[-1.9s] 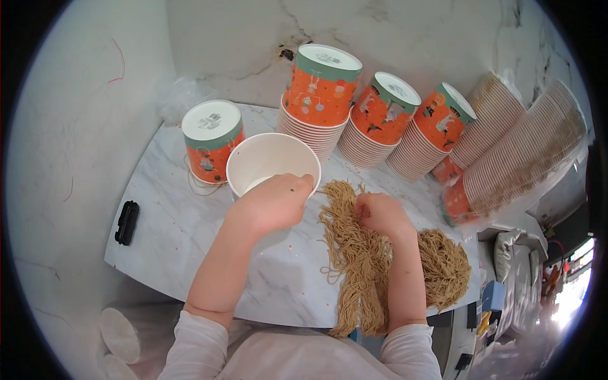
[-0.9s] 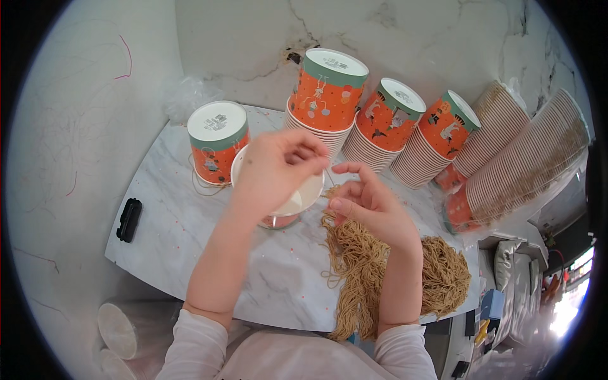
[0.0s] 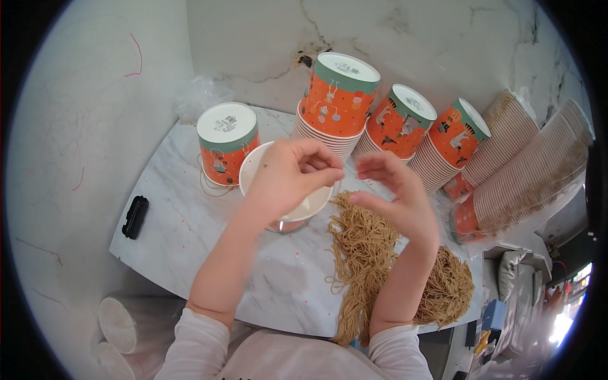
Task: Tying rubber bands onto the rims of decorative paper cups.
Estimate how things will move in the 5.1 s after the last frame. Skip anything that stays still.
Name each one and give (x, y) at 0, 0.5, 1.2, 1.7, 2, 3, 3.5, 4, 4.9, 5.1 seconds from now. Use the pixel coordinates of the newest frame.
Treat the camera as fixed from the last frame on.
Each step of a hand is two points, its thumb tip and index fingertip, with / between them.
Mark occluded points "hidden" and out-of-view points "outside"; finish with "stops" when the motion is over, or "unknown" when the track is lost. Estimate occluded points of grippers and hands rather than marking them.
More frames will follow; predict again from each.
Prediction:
orange decorated paper cup: (287, 188) (287, 188) (287, 188) (287, 188) (287, 188) (287, 188) (287, 188) (287, 188) (356, 199) (354, 195)
single strand of tan twine: (344, 177) (352, 172) (358, 177) (363, 179) (361, 176) (361, 180) (359, 183) (355, 178) (364, 173) (363, 172)
left hand: (335, 174)/(335, 166) (338, 173)/(339, 165) (345, 178)/(348, 167) (350, 182)/(347, 180) (348, 178)/(345, 179) (352, 173)/(348, 194) (350, 172)/(344, 194) (349, 182)/(336, 195) (344, 190)/(354, 166) (347, 194)/(355, 164)
right hand: (357, 196)/(366, 164) (350, 188)/(356, 165) (371, 179)/(374, 178) (370, 177)/(371, 178) (366, 183)/(370, 179) (367, 184)/(370, 181) (360, 192)/(367, 184) (365, 181)/(369, 176) (372, 175)/(376, 169) (372, 176)/(376, 170)

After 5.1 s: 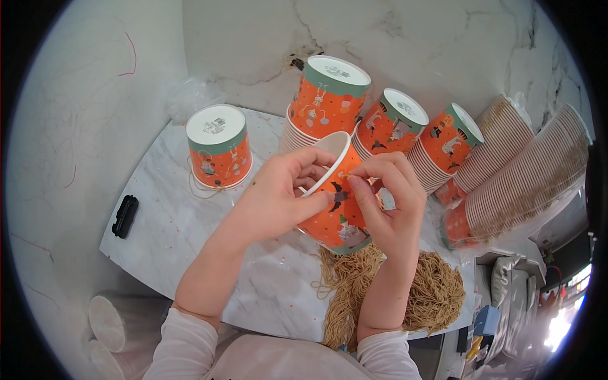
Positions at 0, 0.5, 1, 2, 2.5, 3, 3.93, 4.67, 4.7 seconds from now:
orange decorated paper cup: (333, 200) (332, 201) (327, 211) (305, 214) (302, 231) (324, 253) (324, 276) (310, 258) (311, 258)
single strand of tan twine: (346, 177) (344, 177) (344, 181) (331, 184) (332, 180) (323, 192) (298, 200) (302, 199) (303, 199)
left hand: (330, 199)/(339, 168) (332, 202)/(341, 170) (334, 195)/(342, 170) (316, 176)/(312, 172) (323, 186)/(319, 179) (313, 190)/(317, 176) (287, 192)/(299, 178) (291, 196)/(287, 192) (291, 197)/(287, 193)
right hand: (355, 180)/(360, 175) (354, 181)/(359, 172) (354, 182)/(359, 175) (339, 189)/(337, 178) (341, 186)/(336, 177) (329, 200)/(328, 193) (321, 230)/(315, 222) (311, 207)/(311, 202) (312, 206)/(312, 202)

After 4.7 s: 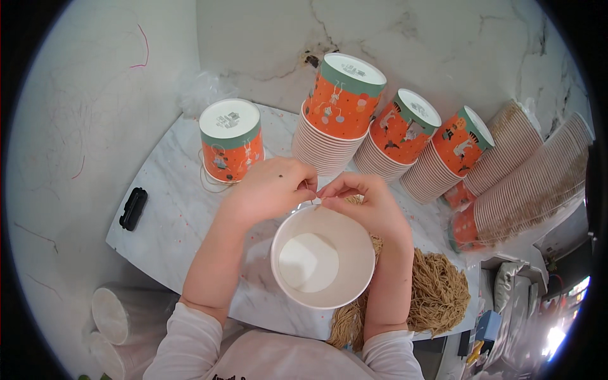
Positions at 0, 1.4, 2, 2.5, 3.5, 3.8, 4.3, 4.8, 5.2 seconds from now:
single strand of tan twine: (317, 197) (321, 184) (328, 186) (327, 187) (324, 185) (325, 191) stops
left hand: (305, 194)/(301, 190) (317, 185)/(314, 180) (317, 189)/(320, 183) (321, 180)/(324, 179) (327, 175)/(329, 182) (327, 181)/(325, 188) (322, 180)/(321, 183) (321, 182)/(321, 184) (315, 189)/(316, 186)
right hand: (326, 204)/(326, 199) (329, 183)/(326, 170) (334, 183)/(336, 173) (331, 194)/(335, 183) (330, 189)/(334, 183) (332, 188)/(336, 181) (330, 190)/(334, 183) stops

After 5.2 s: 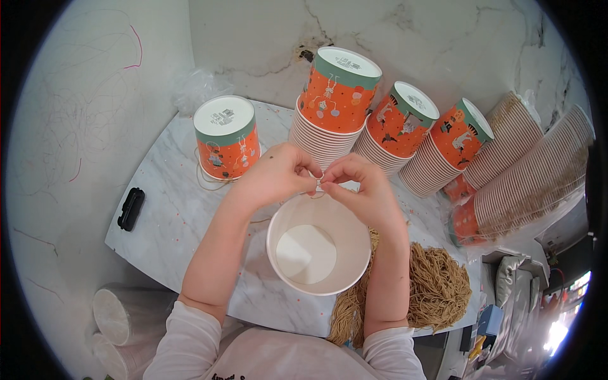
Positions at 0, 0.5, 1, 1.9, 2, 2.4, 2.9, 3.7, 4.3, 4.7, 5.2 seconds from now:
orange decorated paper cup: (318, 243) (321, 237) (321, 233) (325, 230) (330, 229) (328, 225) (327, 221) (326, 220) (324, 223) (328, 230) (329, 235)
single strand of tan twine: (318, 187) (327, 174) (343, 160) (341, 164) (344, 162) (342, 160) (340, 164) (340, 164) (332, 166) (326, 168) (335, 179)
left hand: (312, 184)/(313, 181) (323, 169)/(319, 161) (335, 161)/(339, 154) (336, 159)/(338, 149) (336, 160)/(339, 150) (337, 159)/(339, 147) (334, 162)/(328, 155) (335, 161)/(328, 159) (329, 154)/(327, 157) (325, 146)/(324, 152) (332, 155)/(331, 158)
right hand: (327, 187)/(329, 180) (335, 170)/(333, 167) (349, 153)/(346, 152) (352, 155)/(351, 151) (352, 155)/(352, 152) (345, 159)/(343, 156) (346, 162)/(344, 162) (345, 164)/(342, 165) (331, 174)/(337, 169) (336, 182)/(341, 176) (347, 201)/(354, 194)

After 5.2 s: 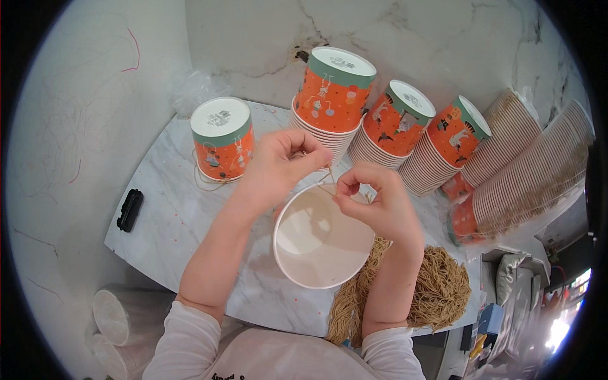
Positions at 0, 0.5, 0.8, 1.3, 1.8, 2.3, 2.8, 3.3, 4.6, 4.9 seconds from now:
orange decorated paper cup: (324, 235) (323, 245) (313, 244) (314, 244) (305, 242) (301, 240) (304, 238) (311, 214) (309, 199) (305, 197)
single strand of tan twine: (329, 179) (333, 181) (331, 190) (334, 202) (314, 195) (280, 183) (281, 186) (280, 173) (324, 155) (331, 152)
left hand: (326, 154)/(325, 157) (331, 155)/(331, 156) (337, 156)/(335, 157) (347, 169)/(344, 168) (328, 147)/(322, 117) (272, 117)/(251, 109) (281, 124)/(263, 124) (291, 124)/(273, 121) (324, 152)/(327, 134) (303, 142)/(307, 119)
right hand: (342, 200)/(348, 193) (342, 205)/(345, 181) (342, 221)/(346, 197) (344, 180)/(343, 180) (329, 215)/(330, 214) (311, 231)/(317, 227) (307, 230)/(311, 224) (305, 256)/(292, 240) (305, 188)/(308, 186) (348, 164)/(343, 162)

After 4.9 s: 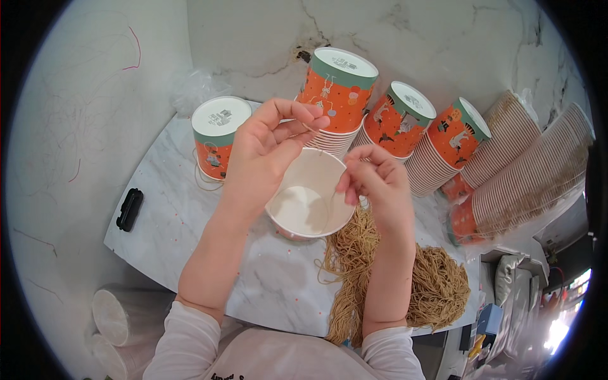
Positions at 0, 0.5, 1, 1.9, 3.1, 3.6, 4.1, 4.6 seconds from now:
single strand of tan twine: (332, 152) (358, 141) (350, 187) (340, 192) (344, 187) (341, 197) (341, 196) (367, 193)
left hand: (304, 142)/(308, 118) (304, 158)/(310, 142) (331, 197)/(341, 165) (338, 185)/(337, 174) (332, 170)/(335, 166) (332, 172)/(327, 180) (339, 170)/(331, 191) (295, 244)/(312, 229)
right hand: (349, 164)/(344, 162) (418, 137)/(405, 121) (372, 178)/(371, 159) (357, 177)/(356, 176) (349, 185)/(354, 175) (350, 179)/(352, 173) (354, 180)/(354, 175) (406, 152)/(407, 151)

